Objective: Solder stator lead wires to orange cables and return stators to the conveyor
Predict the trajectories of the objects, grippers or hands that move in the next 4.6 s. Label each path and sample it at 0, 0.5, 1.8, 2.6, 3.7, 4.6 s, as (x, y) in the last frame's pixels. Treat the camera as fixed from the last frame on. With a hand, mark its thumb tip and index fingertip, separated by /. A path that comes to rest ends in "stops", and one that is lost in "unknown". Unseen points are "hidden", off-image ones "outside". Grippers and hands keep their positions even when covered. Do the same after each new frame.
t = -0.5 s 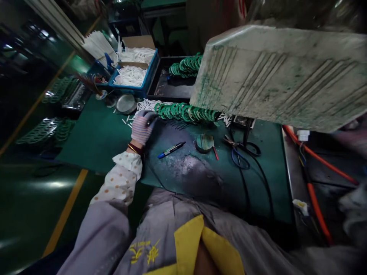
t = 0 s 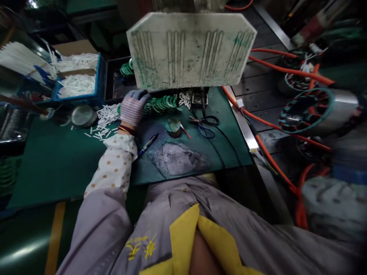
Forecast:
small red brush: (185, 131) (185, 131) (187, 133) (187, 139) (189, 135) (189, 135)
curved green circuit board: hidden (177, 126) (171, 131) (175, 136) hidden hidden
left hand: (144, 99)/(147, 104) (167, 125)/(176, 124) (177, 145)/(177, 145) (180, 144)/(175, 144) (172, 133)/(169, 131) (181, 151)/(182, 145)

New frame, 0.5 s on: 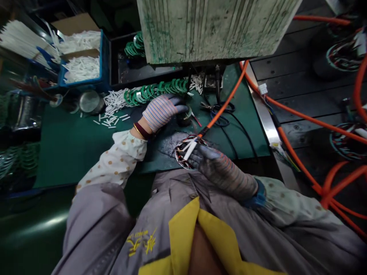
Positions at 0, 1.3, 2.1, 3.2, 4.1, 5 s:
wound stator with orange cable: hidden (188, 152) (188, 152) (188, 152) (189, 151) (183, 146)
black soldering iron: (218, 82) (218, 82) (218, 82) (218, 82) (218, 82) (233, 88)
small red brush: (196, 118) (198, 120) (198, 126) (201, 121) stops
curved green circuit board: (187, 112) (181, 117) (185, 123) hidden hidden hidden
left hand: (176, 110)/(186, 110) (187, 132)/(187, 133) (190, 131)/(185, 132) (183, 118)/(179, 117) (191, 139)/(192, 132) (189, 122)/(182, 123)

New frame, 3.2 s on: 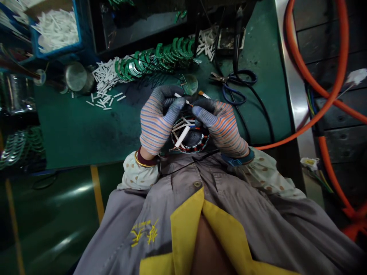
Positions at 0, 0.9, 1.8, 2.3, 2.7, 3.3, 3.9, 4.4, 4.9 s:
wound stator with orange cable: (191, 136) (193, 134) (186, 129) stops
black soldering iron: (237, 40) (237, 40) (259, 42) (210, 96) (215, 126) (211, 124) (211, 124) (212, 124) (200, 92)
left hand: (185, 93)/(181, 92) (196, 120)/(197, 112) (194, 99)/(185, 100) (195, 94)/(187, 99) (187, 99)/(188, 95) (187, 101)/(184, 99) (190, 94)/(182, 98) stops
right hand: (187, 105)/(187, 110) (220, 135)/(216, 119) (235, 65)/(223, 63) (205, 102)/(196, 91) (201, 129)/(199, 123) (207, 140)/(200, 128) unknown

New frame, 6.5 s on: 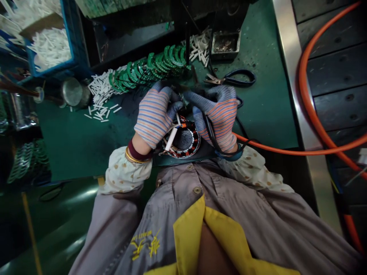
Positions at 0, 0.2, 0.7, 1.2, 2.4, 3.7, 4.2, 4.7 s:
black soldering iron: (200, 98) (198, 99) (195, 91) (210, 127) (209, 128) (204, 125) (208, 124) (207, 123)
right hand: (186, 110)/(184, 94) (187, 112)/(183, 99) (181, 99)/(182, 95) (203, 138)/(195, 128) (202, 138)/(193, 131) (186, 130)/(191, 129) (196, 134)/(192, 128) (203, 135)/(193, 127)

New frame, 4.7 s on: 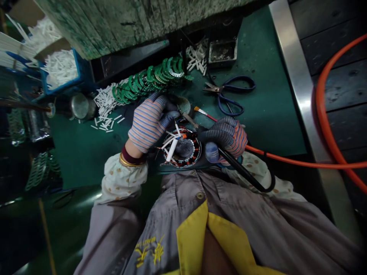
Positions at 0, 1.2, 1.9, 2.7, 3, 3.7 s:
wound stator with orange cable: (183, 148) (183, 148) (183, 148) (183, 148) (183, 148) (191, 147)
black soldering iron: (206, 134) (254, 66) (228, 60) stops
blue-handled cutters: (228, 92) (228, 92) (229, 102) (219, 123) (216, 97) (216, 97)
curved green circuit board: (179, 110) (180, 107) (174, 118) (174, 118) (174, 118) hidden
left hand: (177, 112)/(171, 115) (172, 113)/(170, 112) (178, 118)/(173, 119) (176, 117)/(177, 118) (144, 119)/(143, 116) (154, 139)/(154, 130)
right hand: (203, 148)/(193, 138) (239, 69)/(232, 54) (224, 115)/(222, 99) (213, 122)/(209, 109) (200, 148)/(189, 145) (200, 166)/(189, 158)

